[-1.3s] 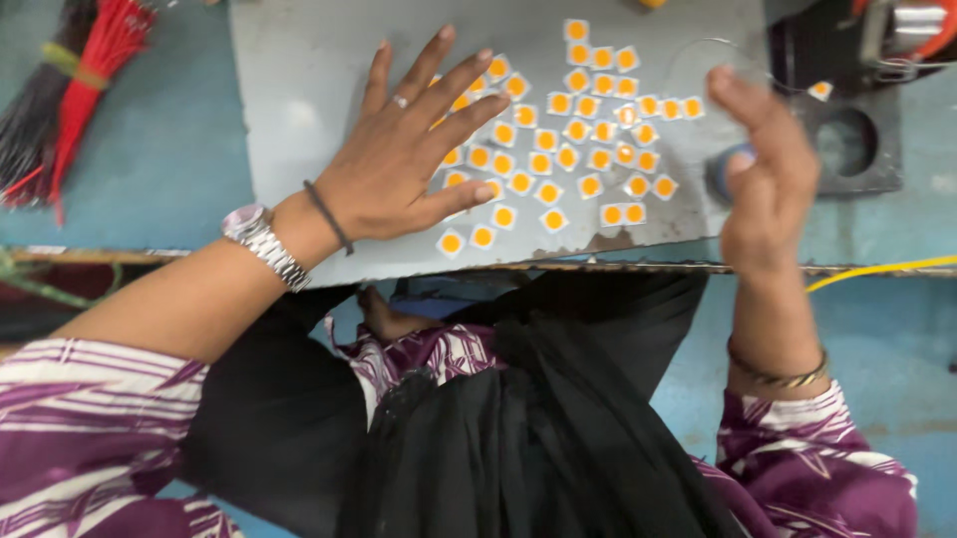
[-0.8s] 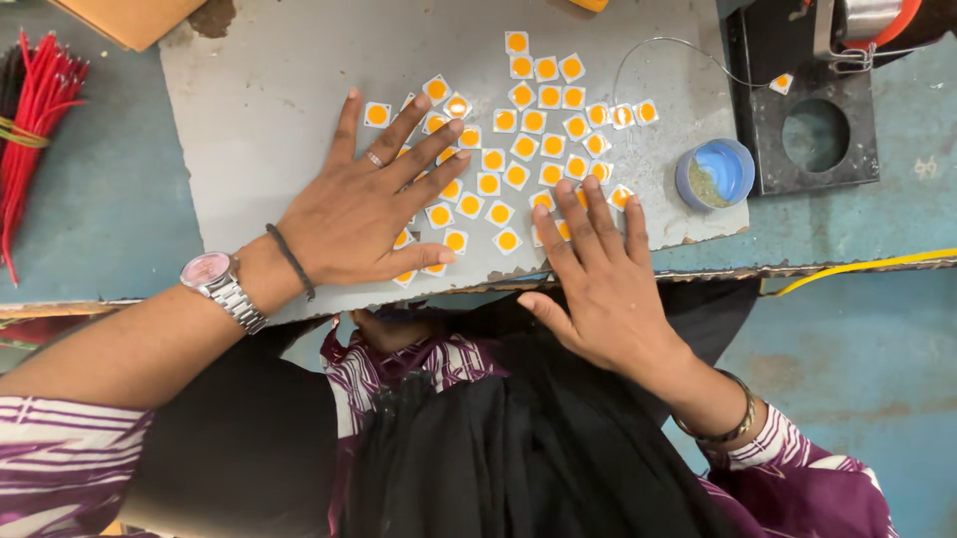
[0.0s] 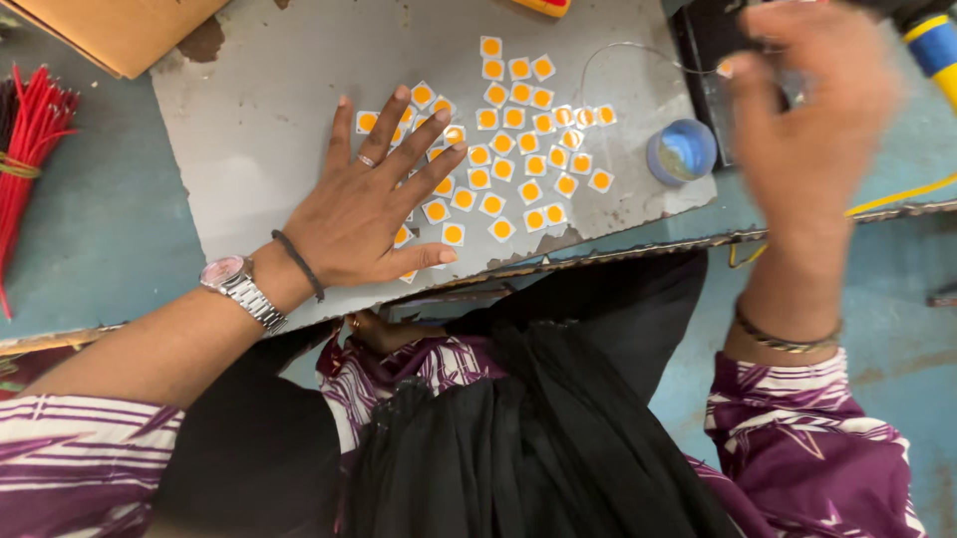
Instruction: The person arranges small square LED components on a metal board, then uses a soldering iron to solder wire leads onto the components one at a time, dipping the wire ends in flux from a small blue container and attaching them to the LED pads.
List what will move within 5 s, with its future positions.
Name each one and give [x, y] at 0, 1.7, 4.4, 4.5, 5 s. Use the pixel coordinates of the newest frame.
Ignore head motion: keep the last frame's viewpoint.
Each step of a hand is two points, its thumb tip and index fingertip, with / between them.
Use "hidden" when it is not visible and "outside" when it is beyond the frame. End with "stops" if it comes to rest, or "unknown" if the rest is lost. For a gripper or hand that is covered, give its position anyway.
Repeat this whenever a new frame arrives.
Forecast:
piece of solder wire: hidden hidden outside [773, 19] [531, 100]
left hand: [454, 258]/[459, 147] [776, 30]/[804, 16] outside [779, 10]/[743, 23] [493, 39]/[491, 76]
right hand: [744, 82]/[767, 43] [797, 24]/[788, 41] [804, 60]/[834, 19] [756, 56]/[791, 7] [560, 124]/[584, 121]

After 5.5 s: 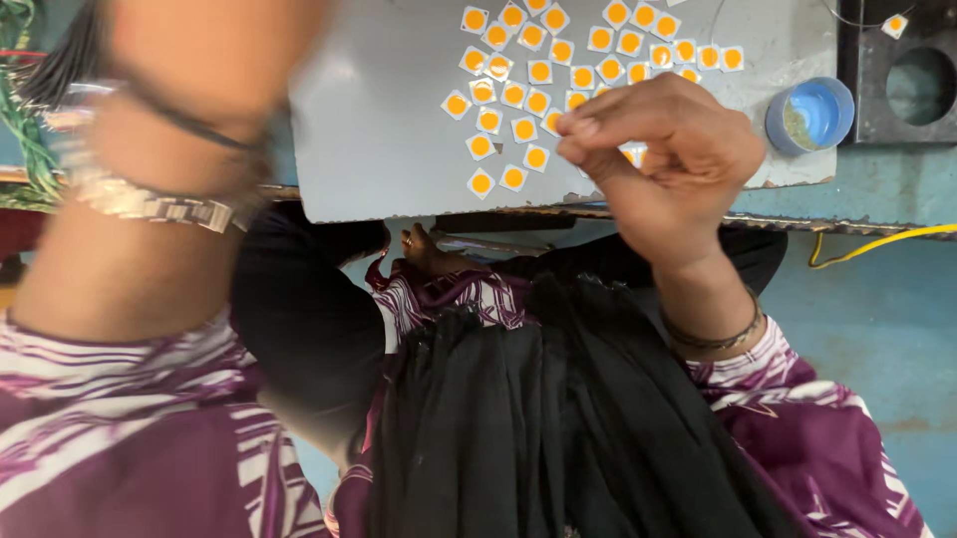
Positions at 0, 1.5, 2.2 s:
left hand: outside/[434, 28] [403, 33]/[396, 45] [488, 119]/[482, 113]
right hand: [575, 130]/[599, 119] outside outside

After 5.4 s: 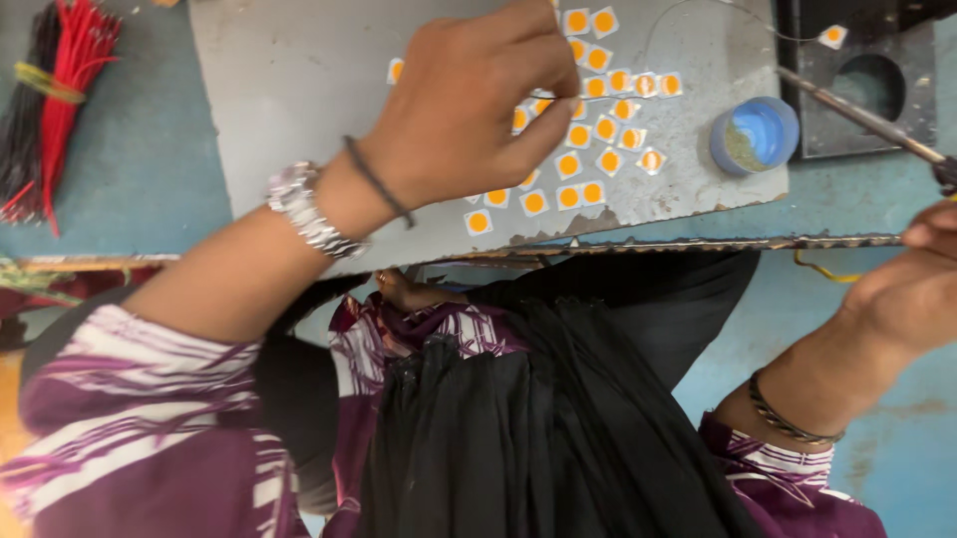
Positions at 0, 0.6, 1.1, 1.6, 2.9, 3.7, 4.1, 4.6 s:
yellow and blue soldering iron: [935, 161] [922, 162] [907, 147] outside [888, 150] [886, 139] [907, 141] [871, 120]
piece of solder wire: [576, 99] [638, 102] [653, 102] [659, 95] [659, 95] [659, 90] [639, 76] [646, 75]
left hand: [548, 101]/[542, 96] [617, 103]/[608, 106] [623, 103]/[615, 102] [625, 97]/[614, 100] [627, 91]/[625, 90] [628, 84]/[621, 83] [611, 72]/[608, 68] [614, 75]/[604, 78]
right hand: outside/[945, 224] outside outside/[939, 144] outside [930, 132]/[924, 145] [924, 127]/[927, 132] [951, 129]/[951, 135] [910, 103]/[915, 109]

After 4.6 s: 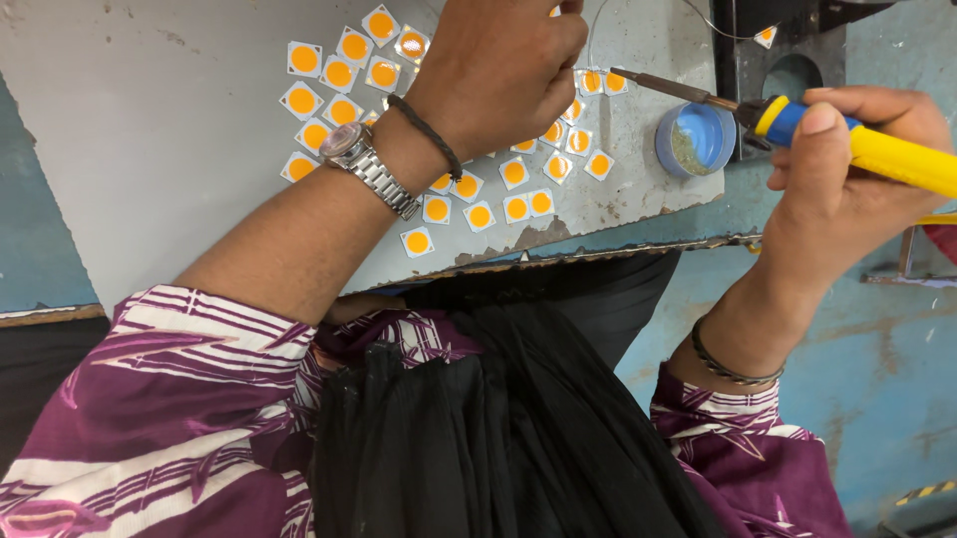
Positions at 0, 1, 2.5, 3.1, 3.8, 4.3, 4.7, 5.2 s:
yellow and blue soldering iron: [790, 124] [815, 129] [769, 119] [770, 115] [795, 117] [758, 127] [757, 125] [742, 103]
piece of solder wire: [585, 69] [584, 74] [559, 64] [561, 61] [558, 78] [559, 80] [562, 80] [538, 57]
left hand: [551, 67]/[542, 71] [553, 76]/[545, 77] [535, 68]/[524, 53] [543, 55]/[530, 41] [531, 75]/[527, 58] [539, 75]/[531, 56] [542, 72]/[534, 58] [513, 51]/[511, 36]
right hand: [824, 111]/[825, 114] [850, 118]/[843, 118] [799, 105]/[806, 111] [800, 104]/[805, 104] [820, 107]/[824, 105] [783, 108]/[800, 113] [788, 110]/[798, 113] [766, 89]/[781, 89]

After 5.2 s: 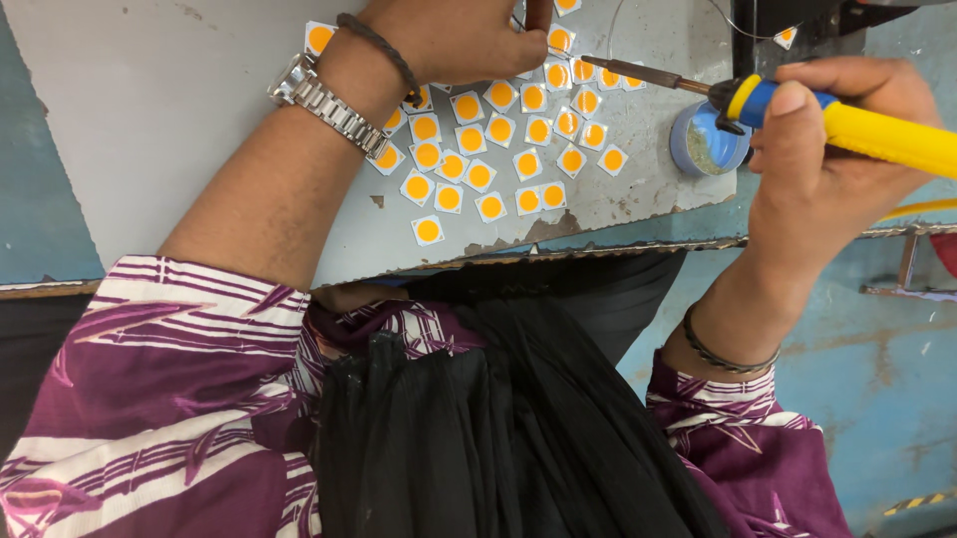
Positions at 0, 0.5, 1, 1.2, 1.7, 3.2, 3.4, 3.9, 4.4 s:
yellow and blue soldering iron: [763, 103] [755, 98] [730, 109] [723, 107] [733, 108] [764, 155] [756, 154] [800, 146] [783, 150]
piece of solder wire: [556, 51] [559, 51] [532, 54] [530, 57] [535, 49] [569, 101] [567, 101] [588, 84] [589, 93]
left hand: [532, 43]/[530, 29] [539, 43]/[536, 25] [501, 50]/[505, 25] [507, 54]/[509, 26] [513, 40]/[516, 22] [548, 96]/[546, 70] [548, 97]/[544, 72] [572, 87]/[566, 65] [574, 92]/[569, 77]
right hand: [789, 89]/[802, 91] [782, 84]/[795, 89] [756, 95]/[768, 98] [745, 92]/[760, 95] [764, 93]/[778, 98] [792, 143]/[802, 145] [781, 142]/[792, 143] [841, 136]/[839, 135] [816, 140]/[819, 139]

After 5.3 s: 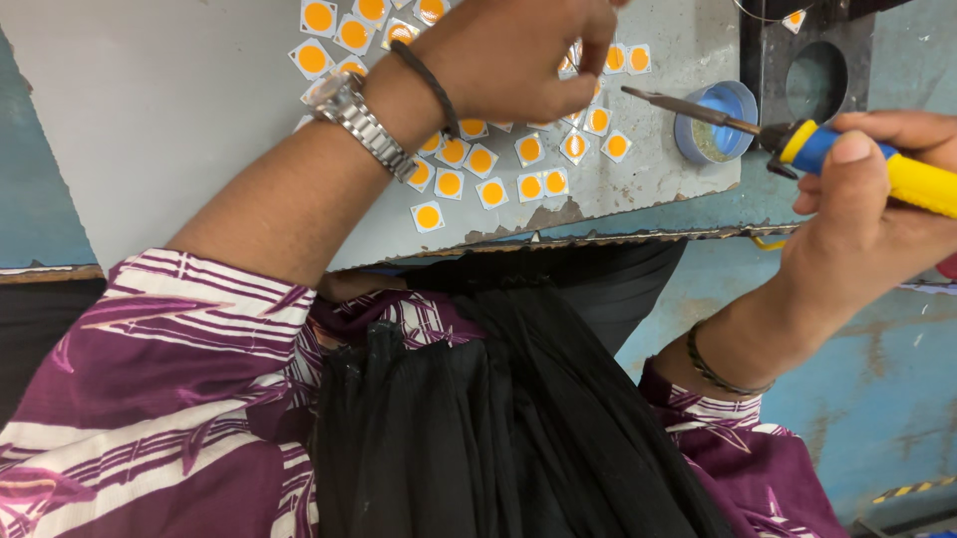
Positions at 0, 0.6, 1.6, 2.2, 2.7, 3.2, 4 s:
yellow and blue soldering iron: [816, 149] [801, 166] [784, 182] [780, 180] [808, 182] [837, 208] [815, 207]
piece of solder wire: [595, 90] [598, 109] [576, 123] [582, 123] [593, 106] [620, 143] [619, 140]
left hand: [584, 78]/[584, 68] [583, 103]/[573, 99] [559, 113]/[550, 101] [569, 115]/[564, 99] [576, 102]/[570, 88] [602, 133]/[594, 135] [602, 130]/[589, 132]
right hand: [854, 143]/[849, 145] [840, 150]/[839, 155] [820, 167]/[825, 170] [814, 162]/[820, 170] [854, 170]/[851, 172] [881, 201]/[874, 200] [860, 198]/[861, 200]

